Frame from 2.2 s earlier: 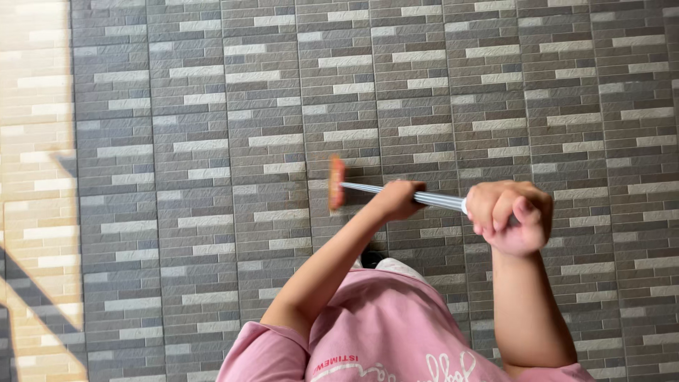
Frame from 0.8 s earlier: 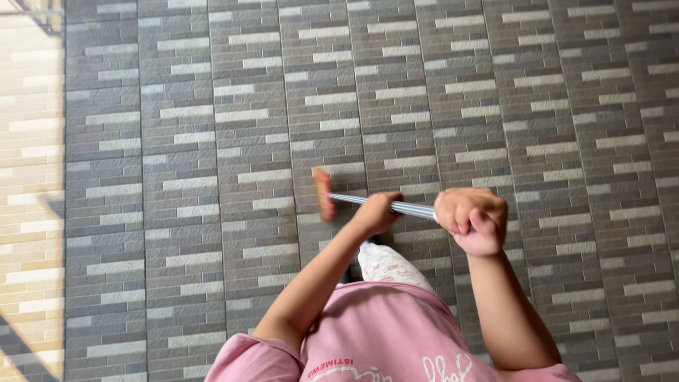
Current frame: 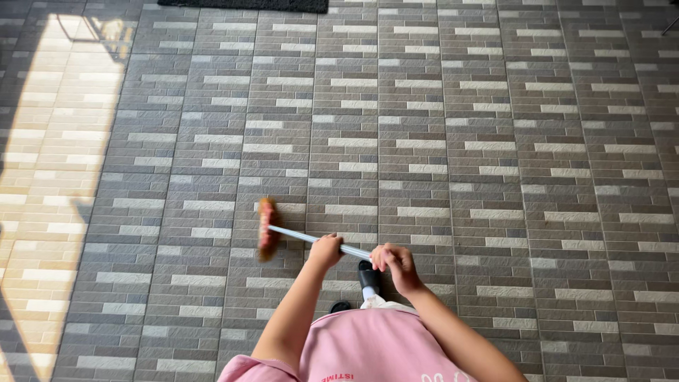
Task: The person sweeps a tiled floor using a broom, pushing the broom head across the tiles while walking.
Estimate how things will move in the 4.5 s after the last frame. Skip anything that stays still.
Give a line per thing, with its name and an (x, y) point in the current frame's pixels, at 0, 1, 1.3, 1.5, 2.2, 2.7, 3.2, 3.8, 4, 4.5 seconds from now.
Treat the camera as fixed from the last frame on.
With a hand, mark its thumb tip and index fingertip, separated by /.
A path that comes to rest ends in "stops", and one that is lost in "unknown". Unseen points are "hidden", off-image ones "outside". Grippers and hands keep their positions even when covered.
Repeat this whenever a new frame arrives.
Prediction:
broom with orange-red head and silver handle: (303, 237) (379, 214) (313, 210) (326, 201) (433, 177) (307, 171) (387, 149) (313, 146) (297, 144) (380, 110)
left hand: (345, 251)/(340, 245) (406, 247)/(405, 239) (349, 229)/(344, 223) (366, 215)/(362, 212) (437, 217)/(436, 212) (347, 195)/(341, 190) (424, 185)/(423, 177) (351, 183)/(346, 178) (338, 178)/(332, 174) (406, 156)/(408, 151)
right hand: (387, 249)/(390, 266) (425, 238)/(436, 248) (384, 218)/(392, 230) (422, 198)/(425, 221) (429, 190)/(439, 199) (381, 168)/(386, 181) (433, 120)/(440, 145) (364, 129)/(368, 146) (357, 133)/(360, 151) (402, 84)/(405, 105)

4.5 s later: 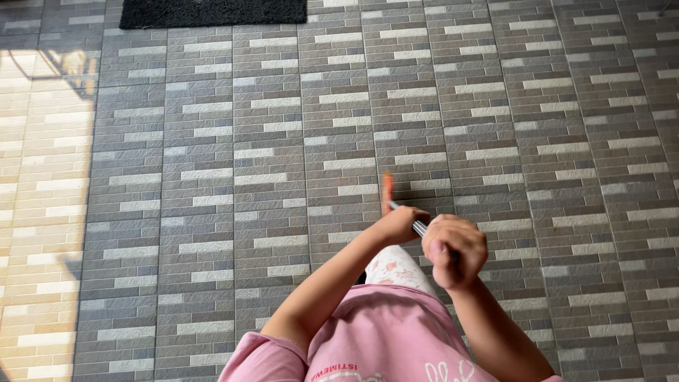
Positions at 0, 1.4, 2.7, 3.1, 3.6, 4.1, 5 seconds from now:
broom with orange-red head and silver handle: (396, 207) (411, 175) (385, 134) (398, 132) (302, 153) (390, 113) (285, 134)
left hand: (422, 232)/(424, 226) (454, 198)/(448, 191) (424, 163)/(423, 159) (409, 173)/(417, 171) (348, 178)/(341, 173) (414, 159)/(412, 154) (327, 164)/(325, 160)
right hand: (439, 239)/(441, 254) (522, 169)/(517, 188) (453, 117)/(462, 132) (385, 138)/(391, 144) (386, 131)/(387, 151) (404, 103)/(417, 123) (359, 128)/(368, 143)

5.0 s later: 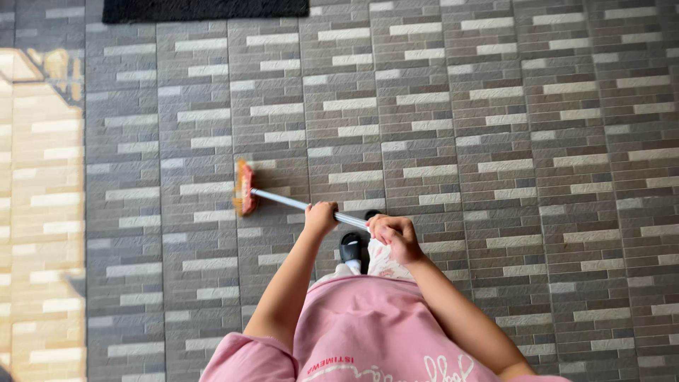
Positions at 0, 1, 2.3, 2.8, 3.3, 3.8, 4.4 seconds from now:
broom with orange-red head and silver handle: (295, 204) (378, 167) (389, 140) (314, 135) (433, 80) (337, 107) (384, 58)
left hand: (339, 217)/(336, 212) (408, 196)/(407, 187) (424, 169)/(422, 163) (365, 154)/(357, 151) (454, 134)/(459, 127) (373, 141)/(374, 132) (428, 108)/(428, 103)
right hand: (382, 230)/(391, 243) (451, 185)/(457, 198) (468, 131)/(472, 150) (425, 121)/(422, 149) (453, 71)/(460, 89) (411, 91)/(419, 110) outside/(486, 28)

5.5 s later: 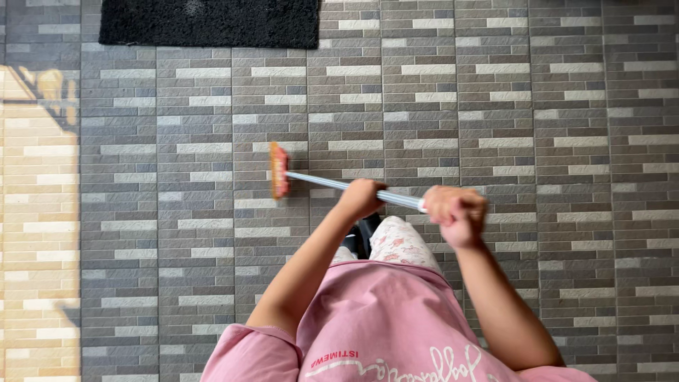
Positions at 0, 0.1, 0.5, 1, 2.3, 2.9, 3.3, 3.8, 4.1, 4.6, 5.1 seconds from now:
broom with orange-red head and silver handle: (334, 184) (369, 182) (448, 161) (322, 161) (325, 149) (434, 85) (378, 86) (317, 82) (399, 56) (363, 73) (316, 61)
left hand: (385, 200)/(386, 190) (422, 200)/(423, 191) (460, 202)/(465, 192) (361, 181)/(357, 178) (363, 173)/(363, 164) (466, 132)/(470, 123) (413, 131)/(411, 125) (372, 113)/(365, 112) (444, 107)/(446, 98) (398, 124)/(402, 118) (371, 93)/(360, 95)
right hand: (462, 200)/(454, 225) (509, 200)/(495, 227) (461, 198)/(469, 207) (416, 166)/(413, 188) (411, 159)/(416, 172) (527, 67)/(524, 99) (454, 65)/(456, 92) (421, 66)/(424, 90) (506, 9)/(504, 44) (429, 59)/(434, 81) (423, 31)/(423, 65)

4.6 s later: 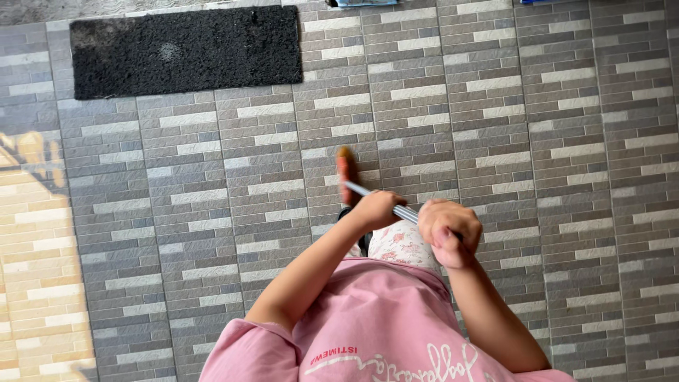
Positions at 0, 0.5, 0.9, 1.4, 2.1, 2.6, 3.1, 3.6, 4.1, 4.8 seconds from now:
broom with orange-red head and silver handle: (362, 191) (310, 174) (419, 111) (349, 120) (399, 82) (402, 87) (310, 101) (415, 8) (316, 53) (376, 5)
left hand: (400, 217)/(403, 208) (368, 180)/(357, 181) (447, 149)/(448, 138) (384, 151)/(383, 147) (437, 116)/(435, 107) (425, 127)/(427, 121) (350, 125)/(349, 119) (440, 70)/(445, 58) (361, 87)/(356, 85) (427, 56)/(421, 48)
right hand: (436, 232)/(443, 244) (422, 165)/(425, 196) (503, 109)/(508, 135) (431, 110)/(437, 132) (523, 34)/(524, 69) (482, 69)/(486, 85) (419, 74)/(420, 97) outside (406, 11)/(407, 44) outside

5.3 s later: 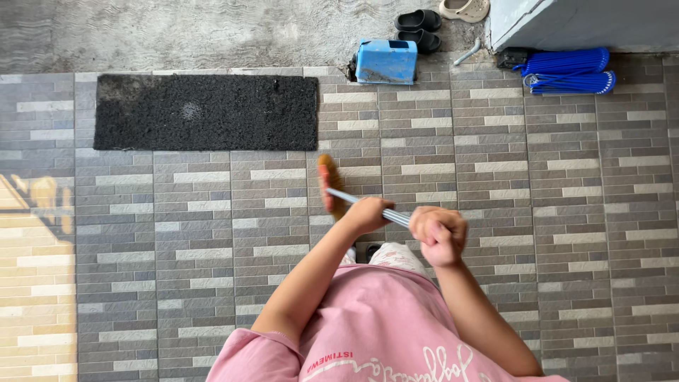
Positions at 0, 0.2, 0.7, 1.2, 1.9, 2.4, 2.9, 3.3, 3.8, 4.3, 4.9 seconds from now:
broom with orange-red head and silver handle: (349, 197) (310, 193) (377, 153) (384, 104) (398, 13) (338, 53) (315, 65) (321, 58) (254, 134) (302, 149) (294, 188)
left hand: (391, 220)/(390, 214) (352, 210)/(348, 201) (421, 183)/(425, 174) (430, 128)/(419, 129) (438, 56)/(436, 45) (389, 66)/(379, 79) (376, 69)/(366, 81) (385, 82)/(374, 91) (306, 151)/(299, 155) (363, 168)/(363, 161) (356, 207)/(352, 204)
right hand: (434, 226)/(438, 242) (397, 209)/(397, 226) (523, 185)/(509, 211) (466, 99)/(471, 121) outside outside/(434, 8) outside/(436, 2) (369, 12)/(388, 30) (313, 126)/(329, 133) (423, 153)/(426, 173) (341, 219)/(358, 234)

